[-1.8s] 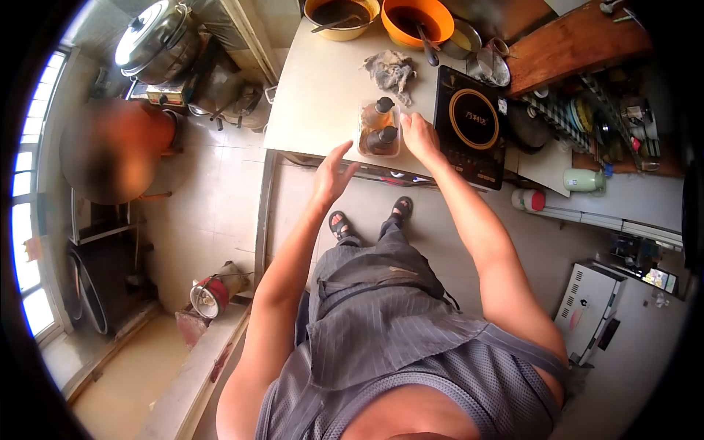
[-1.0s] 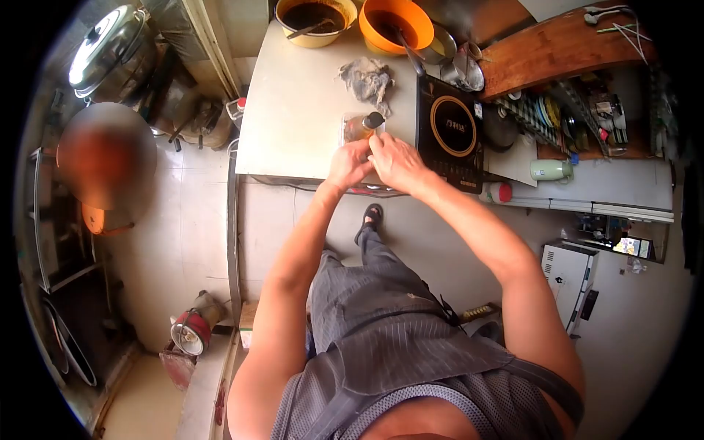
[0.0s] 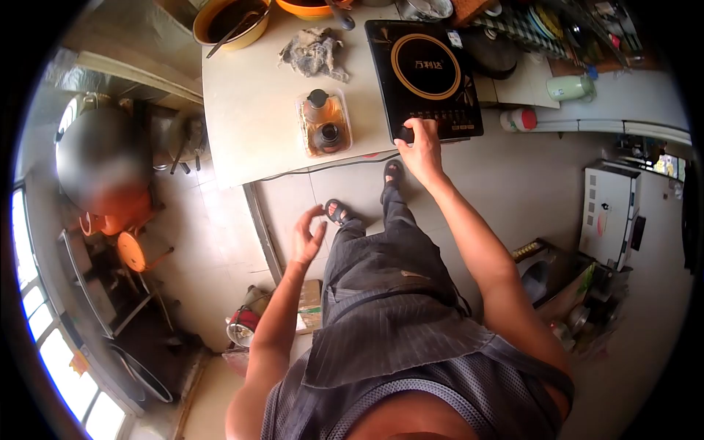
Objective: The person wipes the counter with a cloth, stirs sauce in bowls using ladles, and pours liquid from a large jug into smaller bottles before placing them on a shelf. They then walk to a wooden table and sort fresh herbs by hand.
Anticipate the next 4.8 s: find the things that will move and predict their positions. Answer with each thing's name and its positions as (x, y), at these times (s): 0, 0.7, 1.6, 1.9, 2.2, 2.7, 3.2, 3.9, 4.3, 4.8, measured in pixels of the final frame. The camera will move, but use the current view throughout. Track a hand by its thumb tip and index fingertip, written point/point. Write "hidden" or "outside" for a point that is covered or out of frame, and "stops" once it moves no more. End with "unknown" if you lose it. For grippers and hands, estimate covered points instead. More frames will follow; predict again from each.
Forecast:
large plastic jug with red handle: hidden hidden hidden hidden (457, 106) (426, 125) (437, 130) (492, 209) (427, 258) (320, 244)
red jug cap: hidden hidden hidden (451, 111) (453, 89) (437, 94) (437, 94) hidden hidden hidden
left hand: (324, 223)/(320, 207) (378, 254)/(370, 244) (403, 237)/(394, 234) (400, 234)/(391, 231) (393, 232)/(385, 227) (396, 241)/(386, 240) (409, 243)/(401, 243) (390, 222)/(388, 217) (365, 221)/(384, 212) (286, 273)/(293, 261)
right hand: (401, 140)/(409, 124) (467, 140)/(466, 145) (428, 121)/(429, 120) (455, 110)/(455, 107) (462, 93)/(464, 87) (415, 132)/(414, 125) (439, 137)/(439, 144) (519, 211)/(520, 224) (508, 288)/(514, 288) (357, 244)/(361, 234)

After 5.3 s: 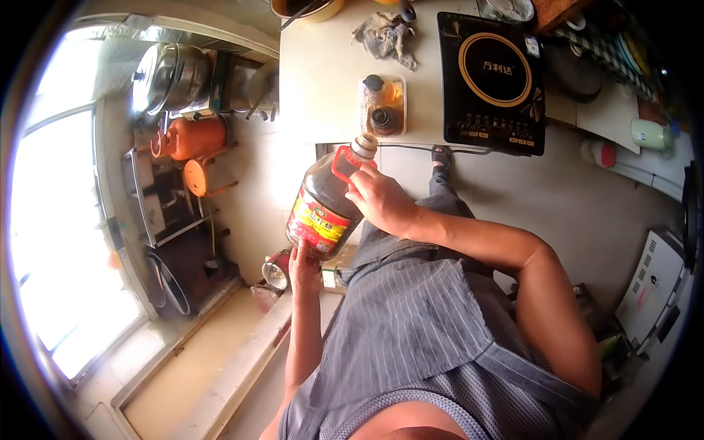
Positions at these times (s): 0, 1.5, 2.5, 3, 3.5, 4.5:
large plastic jug with red handle: (329, 201) (320, 183) stops
left hand: (301, 240)/(308, 238) (282, 225)/(286, 221) stops
right hand: (349, 196)/(356, 188) (355, 169)/(362, 161) stops

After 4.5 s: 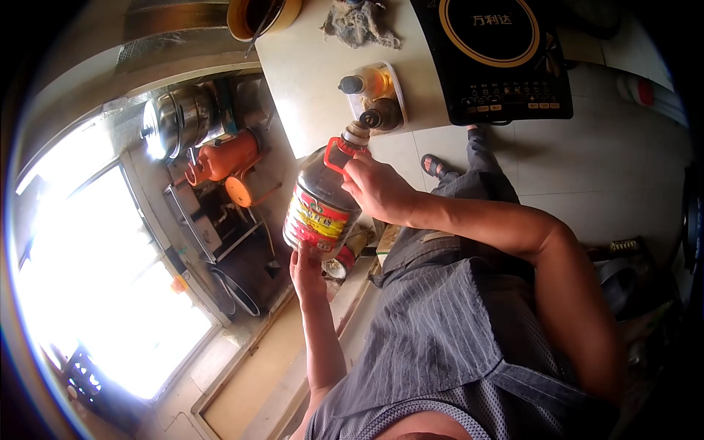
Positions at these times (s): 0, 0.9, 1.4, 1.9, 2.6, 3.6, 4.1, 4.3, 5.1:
large plastic jug with red handle: (324, 197) (324, 197) (324, 197) (324, 195) (324, 196) (335, 190) (468, 220) (546, 179) (534, 83)
left hand: (301, 243)/(306, 240) (301, 242)/(305, 238) (301, 243)/(304, 239) (301, 242)/(304, 238) (301, 243)/(304, 238) (323, 227)/(333, 216) (427, 201)/(423, 181) (443, 212)/(438, 194) (476, 250)/(469, 238)
right hand: (346, 187)/(353, 177) (348, 186)/(355, 179) (347, 186)/(355, 179) (347, 186)/(355, 178) (348, 187)/(355, 176) (334, 204)/(342, 194) (500, 254)/(506, 263) (546, 196)/(551, 203) (534, 94)/(532, 86)

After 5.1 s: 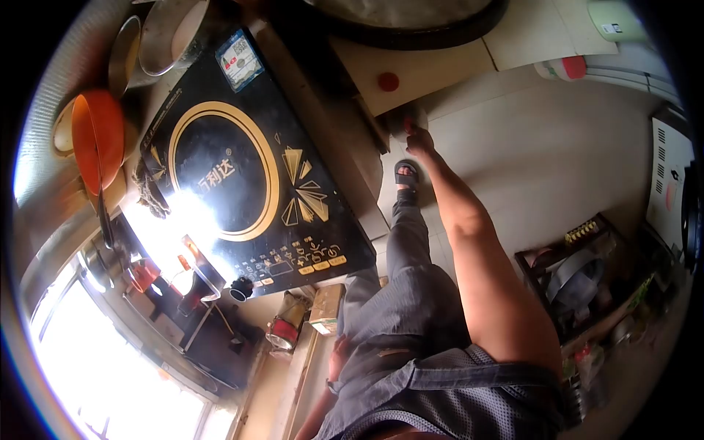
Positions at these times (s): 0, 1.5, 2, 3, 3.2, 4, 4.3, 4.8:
black bottle cap: (241, 289) (241, 289) (241, 289) (241, 289) (241, 289) (185, 307) (186, 303) (180, 313)
large plastic jug with red handle: (407, 123) (387, 128) hidden hidden hidden hidden hidden hidden
red jug cap: (387, 81) (393, 120) hidden hidden hidden hidden hidden hidden
left hand: (356, 349)/(349, 337) (362, 343)/(354, 328) (363, 343)/(356, 328) (294, 342)/(295, 327) (248, 335)/(250, 321) (220, 325)/(224, 315) (226, 321)/(231, 312) (201, 325)/(200, 318)
right hand: (407, 141)/(405, 128) (397, 122)/(397, 117) (391, 119)/(392, 116) (312, 323)/(299, 310) (241, 323)/(222, 314) (185, 325)/(167, 318) (182, 322)/(172, 313) (176, 331)/(161, 321)

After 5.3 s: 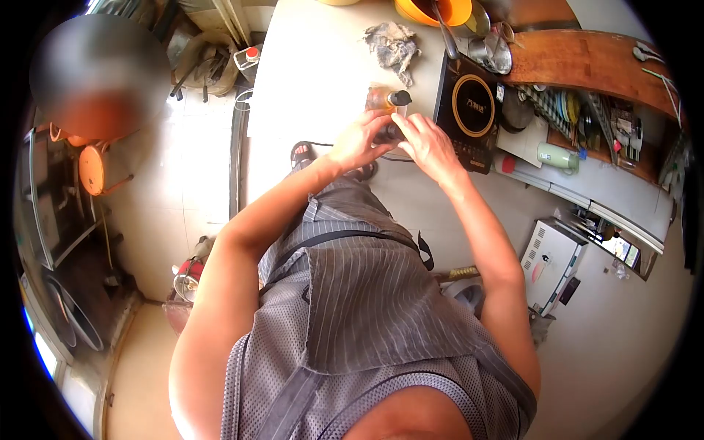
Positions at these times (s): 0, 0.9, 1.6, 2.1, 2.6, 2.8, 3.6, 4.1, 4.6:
clear plastic tray: (384, 110) (384, 110) (384, 110) (384, 110) (384, 117) (386, 116) (385, 117) (400, 134) (522, 186)
small dark sauce bottle: (383, 133) (385, 130) (384, 129) (384, 129) (384, 128) (387, 128) (387, 130) (411, 150) (526, 206)
small bottle of yellow oil: (387, 100) (387, 100) (387, 100) (387, 100) (390, 104) (392, 102) (391, 104) (409, 118) (533, 179)
black bottle cap: (393, 131) (393, 130) (392, 132) (392, 132) (386, 136) (389, 135) (385, 135) (405, 155) (522, 206)
left hand: (390, 146)/(392, 118) (395, 138)/(395, 125) (406, 64)/(403, 35) (387, 50)/(387, 47) outside outside outside/(332, 8) (325, 105)/(327, 122) (374, 217)/(371, 214)
right hand: (400, 143)/(402, 120) (393, 136)/(409, 130) (407, 172)/(416, 163) (399, 173)/(405, 165) (393, 147)/(393, 144) (391, 149)/(391, 146) (393, 143)/(395, 135) (417, 165)/(416, 147) (524, 214)/(526, 199)

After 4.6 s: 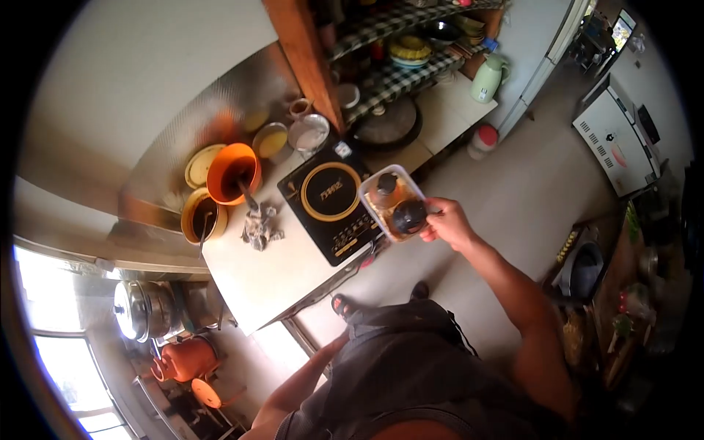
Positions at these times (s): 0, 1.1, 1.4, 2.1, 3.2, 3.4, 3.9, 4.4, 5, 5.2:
clear plastic tray: (394, 203) (391, 16) (386, 10) (373, 12) (373, 12) hidden hidden hidden hidden hidden
small dark sauce bottle: (407, 217) hidden hidden (384, 2) hidden hidden hidden hidden hidden hidden
small bottle of yellow oil: (385, 189) hidden hidden outside hidden hidden hidden hidden hidden hidden
thin white stick: hidden hidden hidden (491, 4) (572, 144) (587, 160) (594, 128) (602, 102) (607, 80) (606, 79)
left hand: (354, 331)/(359, 327) (393, 266)/(399, 267) (406, 249)/(408, 254) (470, 210)/(466, 219) (532, 128)/(528, 129) (540, 142)/(540, 145) (562, 111)/(562, 115) (580, 93)/(580, 97) (583, 78)/(584, 81) (582, 69)/(581, 72)
right hand: (428, 217)/(419, 202) (396, 10)/(391, 15) (379, 11)/(379, 22) (489, 3)/(490, 5) (575, 146)/(574, 146) (588, 162)/(585, 159) (596, 131)/(593, 129) (605, 111)/(603, 109) (606, 81)/(607, 81) (606, 79)/(608, 81)

